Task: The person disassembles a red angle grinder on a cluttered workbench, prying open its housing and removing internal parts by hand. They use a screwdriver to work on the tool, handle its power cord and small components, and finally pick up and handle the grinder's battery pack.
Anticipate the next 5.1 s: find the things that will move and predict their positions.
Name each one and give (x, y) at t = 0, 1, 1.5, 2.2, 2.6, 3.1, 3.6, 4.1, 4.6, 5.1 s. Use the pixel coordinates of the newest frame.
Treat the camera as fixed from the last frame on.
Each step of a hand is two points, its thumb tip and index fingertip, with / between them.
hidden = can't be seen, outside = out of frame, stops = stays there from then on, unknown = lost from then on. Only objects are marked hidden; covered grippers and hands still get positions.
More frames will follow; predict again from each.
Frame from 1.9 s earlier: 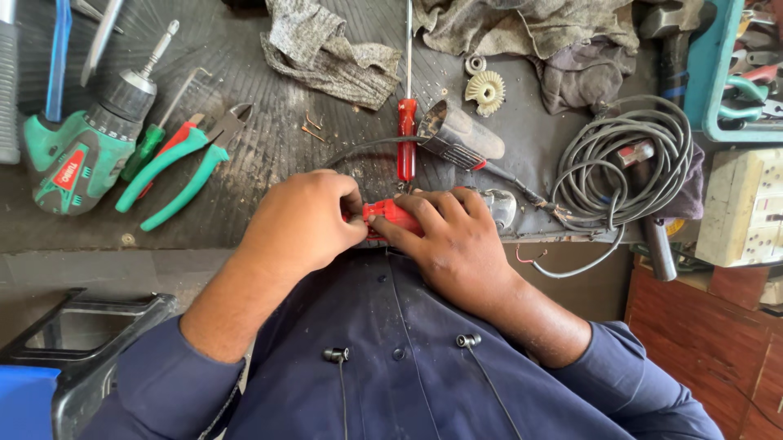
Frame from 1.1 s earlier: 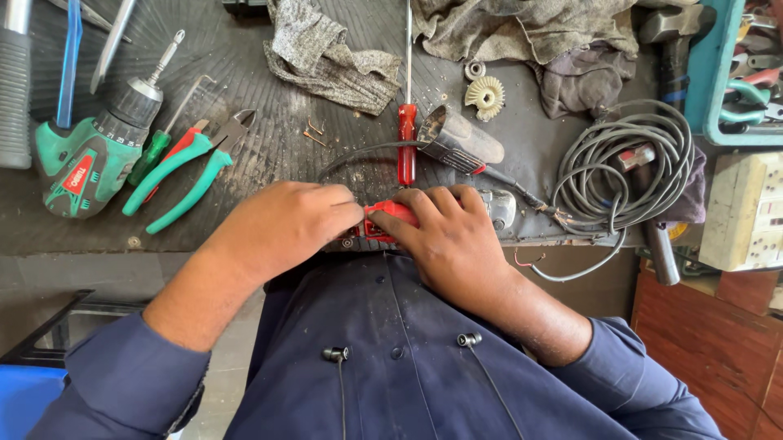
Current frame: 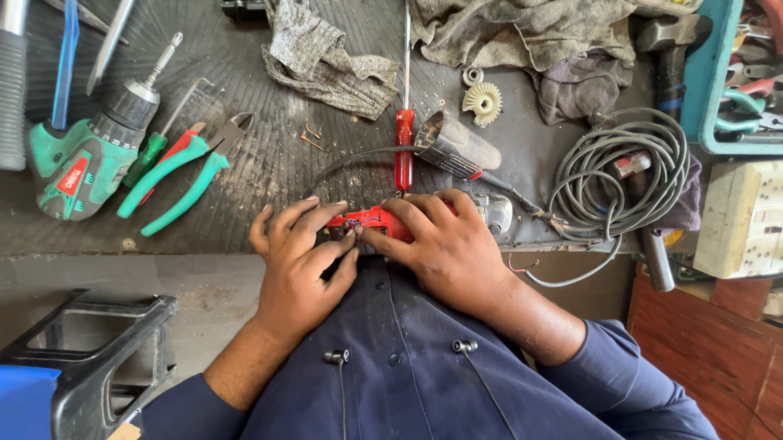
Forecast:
red angle grinder: (394, 221) (386, 220) (384, 219) (411, 236) (448, 209) (447, 225) (428, 210) (501, 215) (480, 219) (487, 211)
grey vented grinder rear cover: (459, 147) (459, 147) (459, 147) (459, 147) (468, 142) (493, 223) (481, 205) (441, 205) (435, 202) (433, 194)
short black grinder cord: (361, 154) (361, 154) (361, 154) (361, 154) (560, 164) (436, 252) (427, 238) hidden hidden hidden
left hand: (355, 254)/(351, 244) (352, 229)/(344, 220) (343, 263)/(349, 235) (427, 184)/(455, 109) (446, 186)/(465, 84) (447, 274)/(472, 194) (456, 263)/(461, 157) (404, 198)/(418, 187) (398, 198)/(412, 181) (402, 188)/(423, 161)
right hand: (398, 251)/(361, 228) (396, 257)/(358, 232) (397, 250)/(372, 217) (417, 256)/(407, 219) (418, 248)/(457, 200) (477, 235)/(494, 178) (486, 227)/(500, 165) (470, 237)/(460, 163) (479, 209)/(489, 199) (451, 234)/(499, 161)

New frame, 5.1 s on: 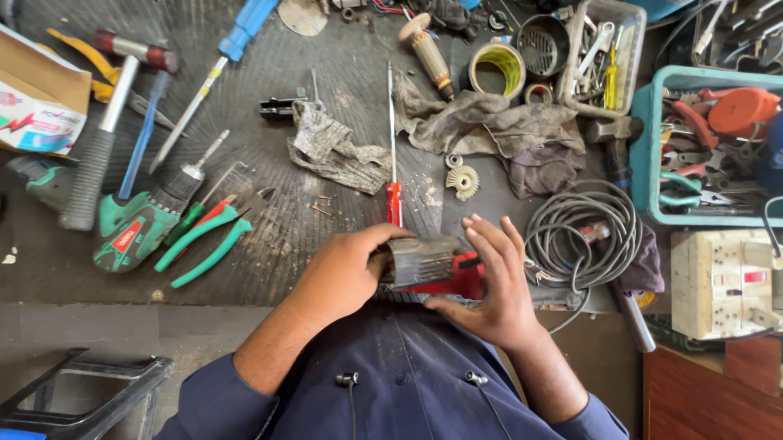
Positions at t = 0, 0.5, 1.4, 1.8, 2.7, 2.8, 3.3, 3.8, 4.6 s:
red angle grinder: (462, 276) (431, 281) (454, 292) (470, 296) (475, 268) (469, 266) (470, 256) (468, 260) (469, 274)
grey vented grinder rear cover: (420, 262) (419, 265) (407, 271) (407, 281) (410, 297) (411, 299) (417, 300) (417, 297) (442, 187)
short black grinder cord: hidden (339, 253) hidden hidden hidden hidden hidden hidden (375, 199)
small green-handled screwdriver: (196, 210) (242, 231) (341, 275) (421, 295) (408, 295) (410, 295) (414, 294) (414, 289) (373, 223)
left hand: (391, 256)/(409, 235) (224, 197)/(229, 183) (345, 281)/(365, 251) (395, 314)/(415, 295) (389, 310)/(407, 295) (391, 308)/(407, 296) (394, 303)/(407, 290) (394, 305)/(407, 288) (373, 235)/(362, 230)
right hand: (434, 296)/(468, 236) (420, 297)/(437, 245) (413, 301)/(441, 255) (422, 319)/(442, 261) (432, 324)/(439, 264) (432, 324)/(438, 265) (431, 319)/(437, 266) (439, 323)/(439, 264) (440, 291)/(447, 254)

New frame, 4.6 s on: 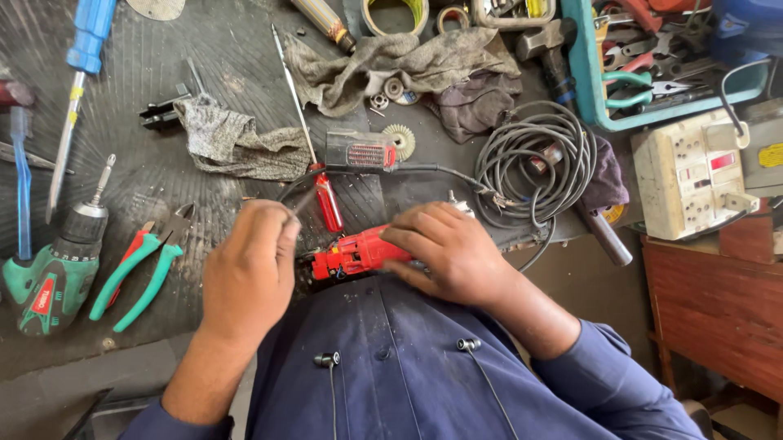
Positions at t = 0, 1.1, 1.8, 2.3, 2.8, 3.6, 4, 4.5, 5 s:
red angle grinder: (373, 251) (480, 185) stops
grey vented grinder rear cover: (360, 152) (319, 251) (295, 251) (397, 222) (291, 253) (272, 275) (253, 289) (292, 282) (328, 284)
coiled grey power cable: (535, 165) (535, 165) (535, 165) (535, 165) (535, 165) outside (203, 99) stops
short black grinder cord: (300, 182) (387, 236) (372, 235) (368, 232) (364, 229) (371, 218) (236, 255) (260, 266) (256, 278)
small green-handled screwdriver: (296, 210) (284, 213) (258, 229) (345, 269) (203, 203) (191, 253) (186, 244) (216, 250) (204, 256)
left hand: (300, 222)/(286, 221) (302, 228)/(308, 224) (320, 227)/(294, 171) (372, 263)/(345, 277) (242, 197)/(243, 181) (213, 233)/(210, 217) (205, 237)/(208, 235) (232, 243)/(232, 248) (210, 261)/(216, 259)
right hand: (390, 262)/(381, 223) (502, 206)/(488, 156) (424, 197)/(413, 182) (417, 177)/(454, 183) (533, 116)/(578, 75) (609, 25)/outside (281, 212)/(262, 151) (292, 312)/(270, 251) (312, 308)/(288, 259)

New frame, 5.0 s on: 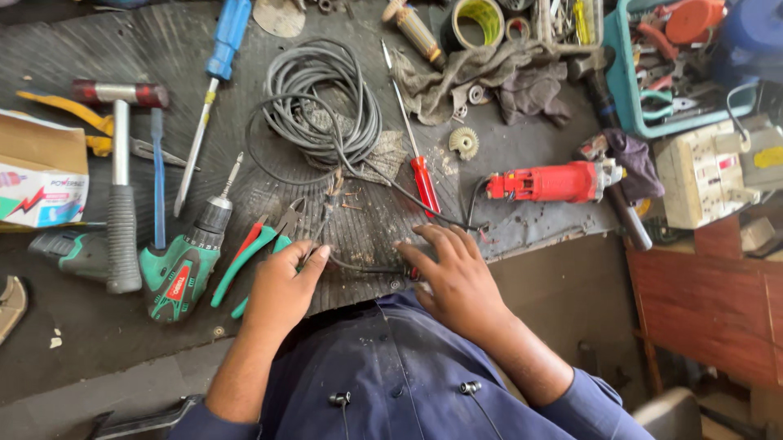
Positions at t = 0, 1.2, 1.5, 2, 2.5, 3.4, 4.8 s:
grey vented grinder rear cover: (426, 269) (441, 258) (449, 251) (449, 251) (449, 251) (449, 251) (262, 248)
short black grinder cord: (355, 266) (335, 261) (335, 243) (358, 240) (364, 245) (482, 229) (427, 264)
small green-handled screwdriver: (312, 247) (281, 209) (273, 199) stops
teal-handled cutting pliers: (263, 251) (263, 251) (275, 240) (289, 301) (321, 275) (322, 299) (308, 251)
left hand: (326, 249)/(322, 249) (245, 253)/(220, 210) (280, 291)/(250, 240) (289, 312)/(303, 302) (324, 280)/(318, 269) (351, 314)/(354, 304) (278, 290)/(252, 221)
right hand: (418, 289)/(403, 244) (377, 309)/(381, 269) (337, 268)/(342, 249) (371, 253)/(367, 237) (371, 261)/(372, 248) (373, 263)/(369, 244) (478, 254)/(479, 248)

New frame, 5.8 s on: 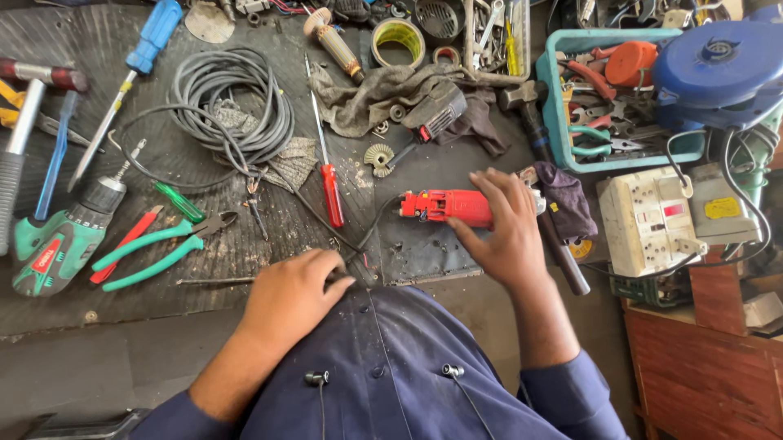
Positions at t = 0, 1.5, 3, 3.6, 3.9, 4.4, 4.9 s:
red angle grinder: (459, 207) (416, 250) (414, 241) (362, 258) (367, 268) (462, 239) (450, 242)
short black grinder cord: (361, 244) (185, 280) stops
long red-handled screwdriver: (329, 178) (329, 178) (329, 178) (384, 182) (422, 295) (417, 285) (393, 295)
left hand: (350, 281)/(336, 267) (285, 229)/(284, 214) (164, 230)/(158, 220) (273, 315)/(260, 241) (352, 293)/(347, 249) (367, 272)/(362, 259) (359, 270)/(357, 257)
right hand: (454, 224)/(477, 180) (424, 271)/(410, 226) (371, 256)/(377, 233) (385, 194)/(405, 183) (470, 355)/(421, 281) (449, 312)/(394, 280) (423, 328)/(370, 298)

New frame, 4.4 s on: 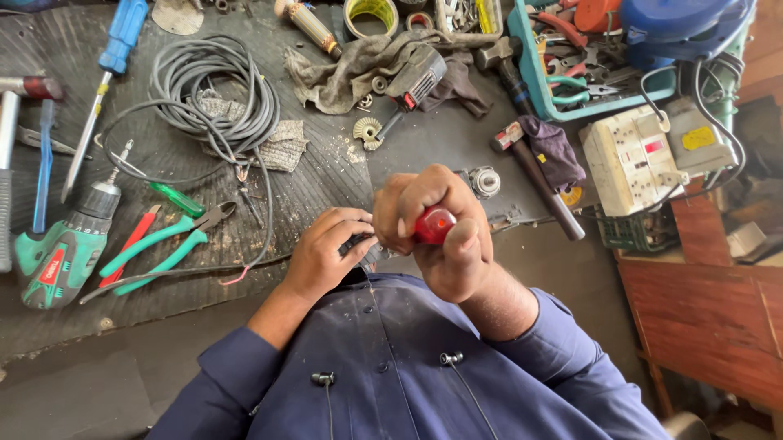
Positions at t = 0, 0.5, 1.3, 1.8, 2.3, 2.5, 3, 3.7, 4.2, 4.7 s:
red angle grinder: (465, 189) (453, 196) (458, 197) (448, 196) (453, 197) (447, 204) (457, 196) (452, 195) (435, 196) (447, 203)
long red-handled screwdriver: (433, 225) (413, 239) (405, 252) hidden hidden hidden hidden hidden (454, 273) (430, 244)
left hand: (374, 242)/(367, 230) (365, 242)/(362, 230) (371, 239)/(361, 211) (372, 241)/(367, 215) (369, 244)/(367, 220) (368, 243)/(370, 217) (373, 242)/(358, 210) (373, 240)/(365, 226) stops
right hand: (470, 236)/(410, 226) (447, 255)/(390, 246) (438, 286)/(412, 257) (445, 251)/(426, 271) (411, 250)/(406, 277) (407, 314)/(439, 325) (418, 265)/(430, 280) (415, 210)/(403, 231) (444, 321)/(434, 317) (481, 261)/(435, 245)

